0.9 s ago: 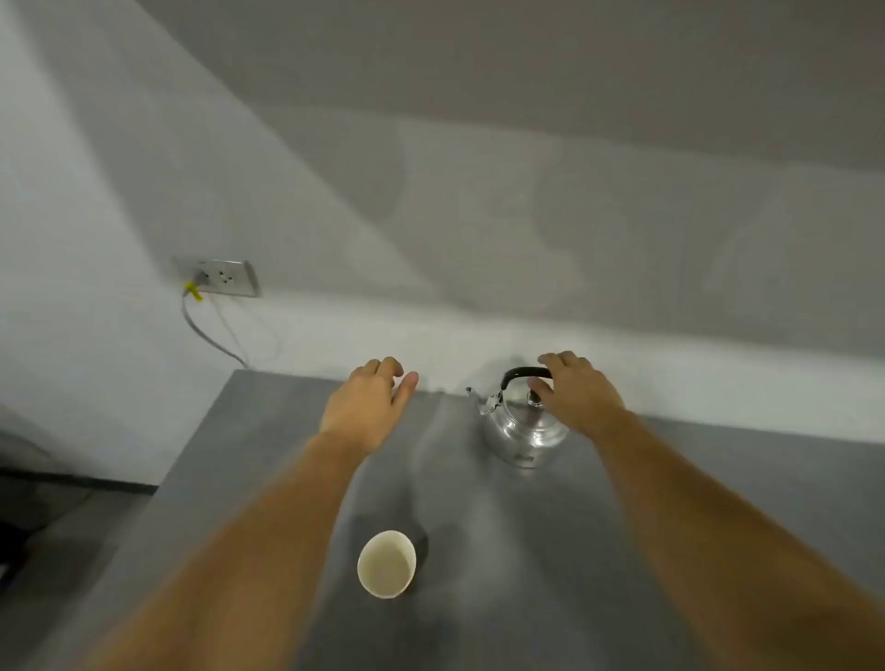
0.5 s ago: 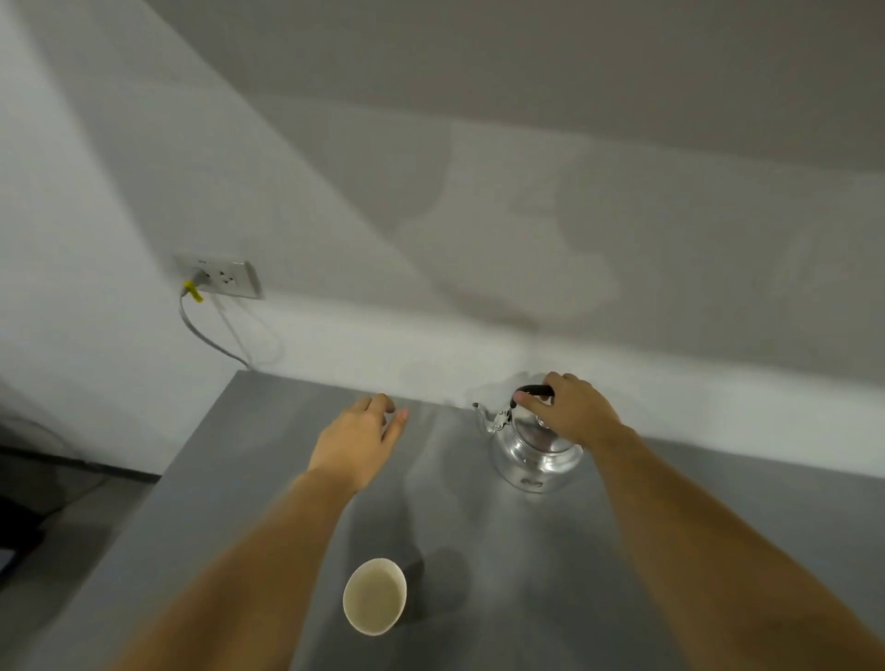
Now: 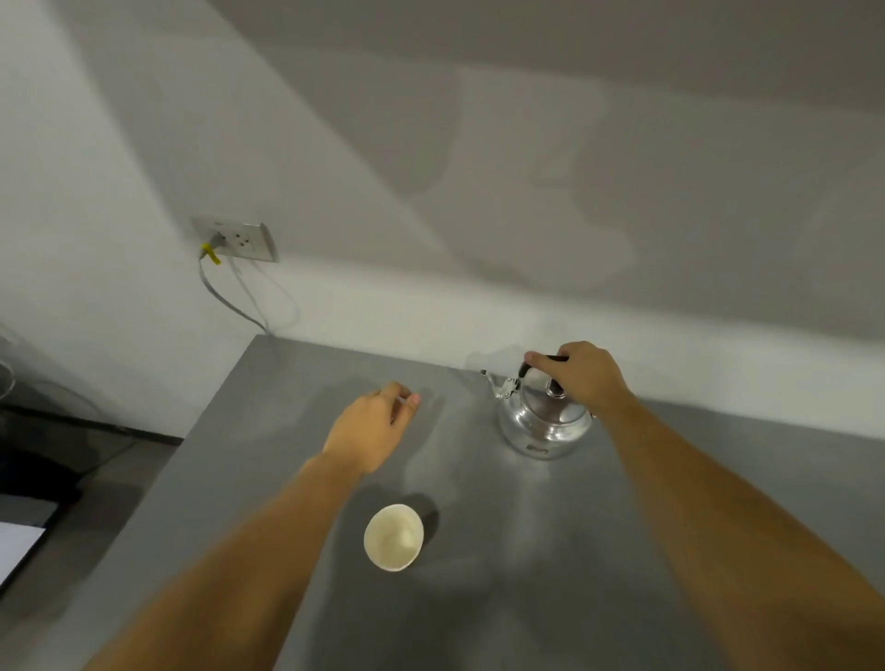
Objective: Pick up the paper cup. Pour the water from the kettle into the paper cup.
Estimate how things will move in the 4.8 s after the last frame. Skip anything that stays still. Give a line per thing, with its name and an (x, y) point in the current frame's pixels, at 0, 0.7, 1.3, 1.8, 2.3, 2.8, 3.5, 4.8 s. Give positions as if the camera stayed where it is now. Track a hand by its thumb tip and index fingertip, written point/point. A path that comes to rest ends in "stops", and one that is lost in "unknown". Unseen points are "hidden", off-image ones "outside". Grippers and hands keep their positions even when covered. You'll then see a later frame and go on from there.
silver metal kettle with black handle: (545, 412) (516, 515) (499, 555) (498, 528) (501, 509) (499, 505) (500, 500) (498, 496)
left hand: (413, 395)/(407, 398) (412, 583)/(389, 504) (415, 568)/(403, 530) stops
right hand: (526, 352)/(562, 380) (508, 447)/(560, 480) (457, 506)/(505, 524) (412, 497)/(462, 502) (402, 493)/(447, 495) (403, 496)/(443, 505) (396, 496)/(436, 502) (399, 497)/(429, 507)

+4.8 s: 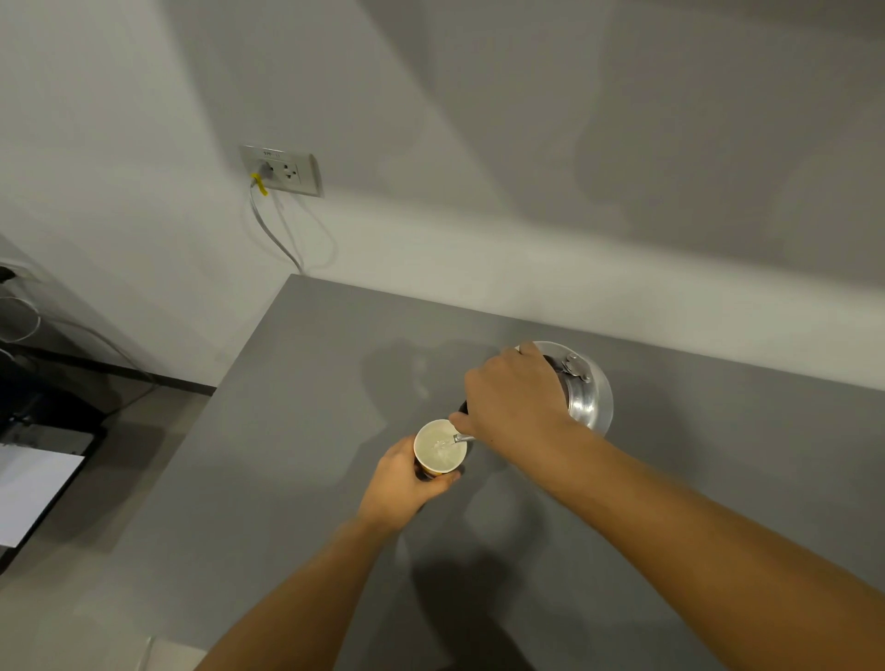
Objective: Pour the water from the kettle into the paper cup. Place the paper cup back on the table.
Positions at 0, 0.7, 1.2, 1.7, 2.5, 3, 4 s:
silver metal kettle with black handle: (553, 397) (553, 398) (547, 430) (555, 463) (597, 430) (580, 346) (566, 334)
left hand: (460, 475)/(445, 443) (459, 476)/(444, 440) (458, 477)/(439, 444) (460, 480)/(442, 444) (422, 383)/(427, 409) (449, 331)/(447, 358) (451, 329)/(449, 355)
right hand: (457, 403)/(490, 405) (457, 405)/(489, 404) (487, 401)/(530, 405) (512, 414)/(561, 434) (580, 360)/(617, 399) (579, 282)/(612, 313) (572, 267)/(582, 291)

